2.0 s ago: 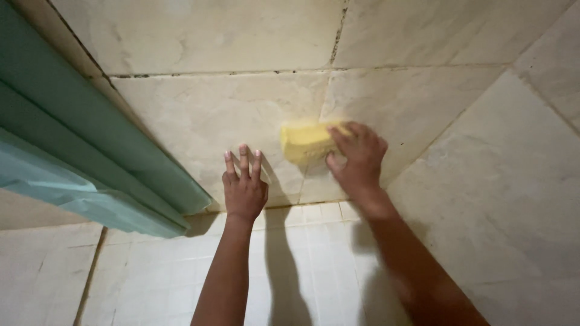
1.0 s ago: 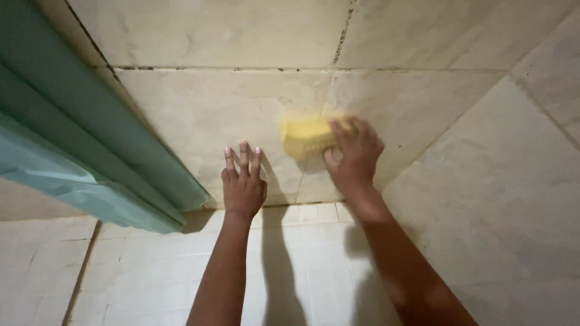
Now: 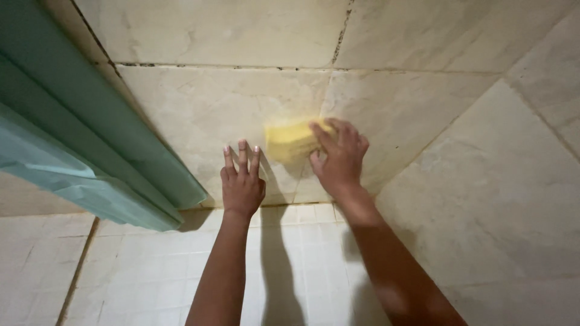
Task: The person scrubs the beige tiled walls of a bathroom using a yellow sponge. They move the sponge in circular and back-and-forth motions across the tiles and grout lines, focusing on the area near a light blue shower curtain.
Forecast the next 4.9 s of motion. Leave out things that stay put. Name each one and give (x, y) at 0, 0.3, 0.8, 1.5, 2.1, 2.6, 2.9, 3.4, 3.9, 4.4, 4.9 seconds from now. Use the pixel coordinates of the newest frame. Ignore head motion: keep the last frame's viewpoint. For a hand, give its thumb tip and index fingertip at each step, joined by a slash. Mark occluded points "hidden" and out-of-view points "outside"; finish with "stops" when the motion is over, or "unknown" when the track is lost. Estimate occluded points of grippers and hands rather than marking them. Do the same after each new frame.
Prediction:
yellow scrubbing sponge: (302, 139) (315, 127) (334, 120) (335, 130) (333, 125) (347, 105) (339, 128) (326, 136) (343, 108) (335, 117) (325, 173)
left hand: (253, 178)/(256, 147) (259, 177)/(260, 147) (281, 168)/(279, 135) (276, 169)/(283, 139) (277, 173)/(282, 141) stops
right hand: (315, 155)/(312, 124) (325, 144)/(329, 112) (341, 140)/(350, 106) (345, 145)/(349, 112) (344, 142)/(340, 117) (354, 129)/(360, 96) (345, 146)/(344, 119) (336, 146)/(330, 126) (345, 132)/(354, 98) (343, 133)/(343, 109) (332, 181)/(319, 167)

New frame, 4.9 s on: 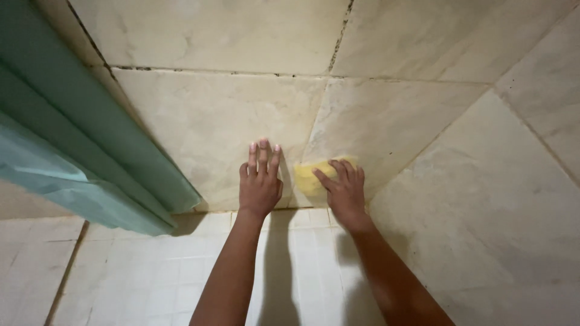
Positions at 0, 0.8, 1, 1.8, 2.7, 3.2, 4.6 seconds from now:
yellow scrubbing sponge: (322, 177) (318, 162) (332, 130) (310, 197) (240, 168) (230, 185) (242, 195)
left hand: (271, 176)/(275, 147) (271, 176)/(275, 145) (271, 175)/(274, 145) (272, 185)/(271, 148) (192, 210)/(191, 172) (200, 214)/(195, 177) (208, 210)/(200, 171)
right hand: (329, 185)/(316, 171) (329, 173)/(317, 156) (342, 146)/(335, 124) (323, 203)/(303, 189) (252, 184)/(232, 163) (250, 195)/(226, 178) (260, 198)/(237, 182)

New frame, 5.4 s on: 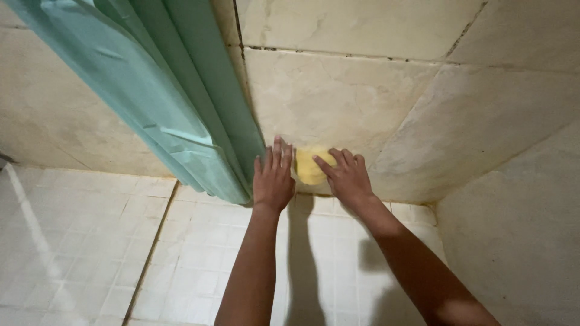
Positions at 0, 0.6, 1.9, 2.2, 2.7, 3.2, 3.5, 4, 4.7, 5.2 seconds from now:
yellow scrubbing sponge: (318, 165) (316, 175) (420, 147) (433, 136) (418, 154) (397, 167) (377, 124) (336, 105) (304, 129) (340, 129)
left hand: (287, 178)/(288, 144) (292, 178)/(288, 144) (358, 172)/(369, 141) (356, 170)/(370, 139) (355, 172)/(371, 140) (343, 177)/(361, 143) (315, 174)/(327, 137) (280, 177)/(283, 142) (270, 182)/(269, 147) (294, 178)/(298, 143)
right hand: (330, 179)/(315, 158) (328, 182)/(309, 162) (428, 158)/(423, 140) (438, 152)/(437, 131) (425, 166)/(421, 148) (406, 177)/(397, 160) (378, 146)/(376, 121) (341, 127)/(334, 98) (314, 143)/(302, 122) (348, 140)/(339, 119)

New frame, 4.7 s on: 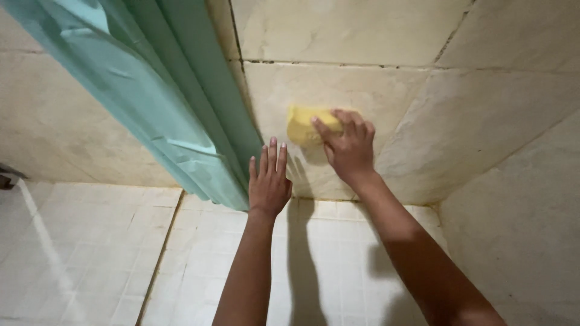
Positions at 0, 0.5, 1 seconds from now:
yellow scrubbing sponge: (316, 126) (352, 124) (369, 131)
left hand: (283, 179)/(282, 144) (306, 174)/(310, 140) (318, 174)/(322, 140)
right hand: (326, 139)/(314, 118) (360, 135)/(351, 114) (374, 144)/(368, 123)

